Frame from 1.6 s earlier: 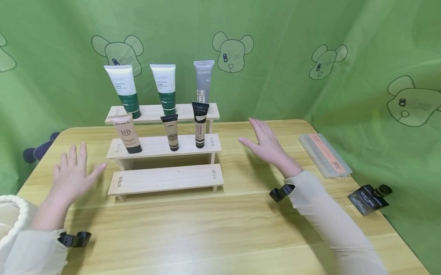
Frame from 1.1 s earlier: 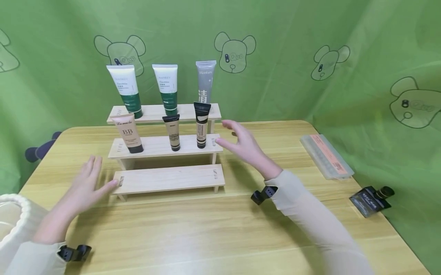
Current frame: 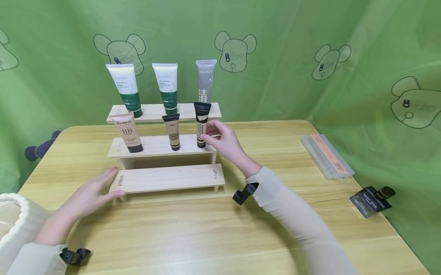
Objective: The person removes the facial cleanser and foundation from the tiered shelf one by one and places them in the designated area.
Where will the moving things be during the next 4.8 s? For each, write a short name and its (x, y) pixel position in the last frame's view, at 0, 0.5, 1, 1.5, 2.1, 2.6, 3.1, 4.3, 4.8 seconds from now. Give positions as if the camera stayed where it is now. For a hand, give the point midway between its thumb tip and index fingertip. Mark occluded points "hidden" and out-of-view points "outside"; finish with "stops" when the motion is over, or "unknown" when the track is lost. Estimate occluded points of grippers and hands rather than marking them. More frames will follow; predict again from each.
slim black and beige foundation tube: (202, 125) (214, 122) (244, 120) (244, 131) (238, 139) (237, 140) (238, 140) hidden (237, 140)
right hand: (214, 132) (225, 129) (253, 126) (255, 135) (250, 141) (249, 142) (249, 141) (218, 136) (193, 136)

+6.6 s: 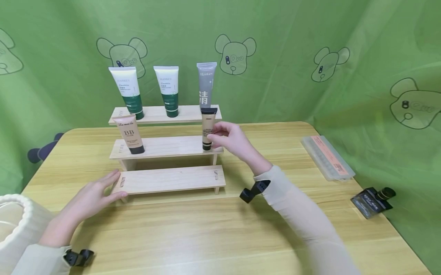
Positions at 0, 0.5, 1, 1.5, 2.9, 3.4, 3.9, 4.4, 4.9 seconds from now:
small tan foundation tube with black cap: (208, 129) (242, 125) (258, 129) (259, 137) (256, 141) stops
right hand: (220, 135) (252, 131) (268, 132) (270, 138) (267, 141) (270, 137) (252, 125) (218, 128) (184, 141)

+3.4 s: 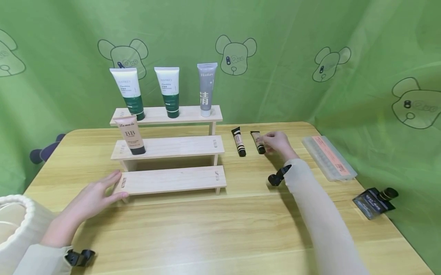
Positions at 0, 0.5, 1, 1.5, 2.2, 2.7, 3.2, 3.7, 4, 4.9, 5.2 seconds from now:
pink BB cream tube: (130, 135) (130, 135) (130, 135) (130, 135) (130, 135) (131, 135) (131, 135) (135, 136) (152, 135) (233, 123) (252, 125)
right hand: (270, 137) (253, 125) (218, 128) (184, 141) (158, 141) (151, 141) (150, 142) (155, 143) (170, 143) (244, 133) (262, 134)

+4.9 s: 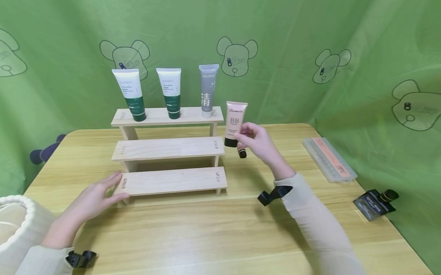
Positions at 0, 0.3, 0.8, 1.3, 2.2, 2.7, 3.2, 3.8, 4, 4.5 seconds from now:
pink BB cream tube: (234, 124) (253, 126) (278, 132) (281, 139) (280, 143) stops
right hand: (245, 134) (263, 135) (289, 139) (294, 142) (294, 145) (296, 145) (297, 145) (281, 122) (273, 117) (240, 101)

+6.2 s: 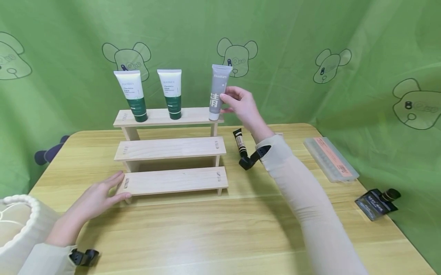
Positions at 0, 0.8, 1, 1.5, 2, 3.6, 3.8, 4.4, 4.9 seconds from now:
gray facial cleanser tube: (218, 92) (248, 126) (250, 140) (249, 171) (251, 179) stops
right hand: (231, 94) (260, 128) (262, 140) (262, 168) (263, 174) (264, 156) (257, 140) (223, 116) (202, 101)

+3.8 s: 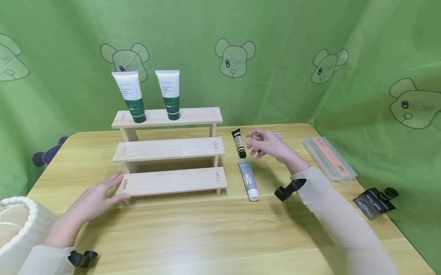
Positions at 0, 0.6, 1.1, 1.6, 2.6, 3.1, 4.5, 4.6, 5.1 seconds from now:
white and green cleanser tube: (170, 95) (170, 95) (170, 95) (170, 95) (173, 97) (197, 105) (266, 164) (267, 166) (271, 177)
right hand: (256, 140) (221, 117) (200, 101) (189, 95) (189, 97) (212, 105) (280, 153) (282, 154) (284, 164)

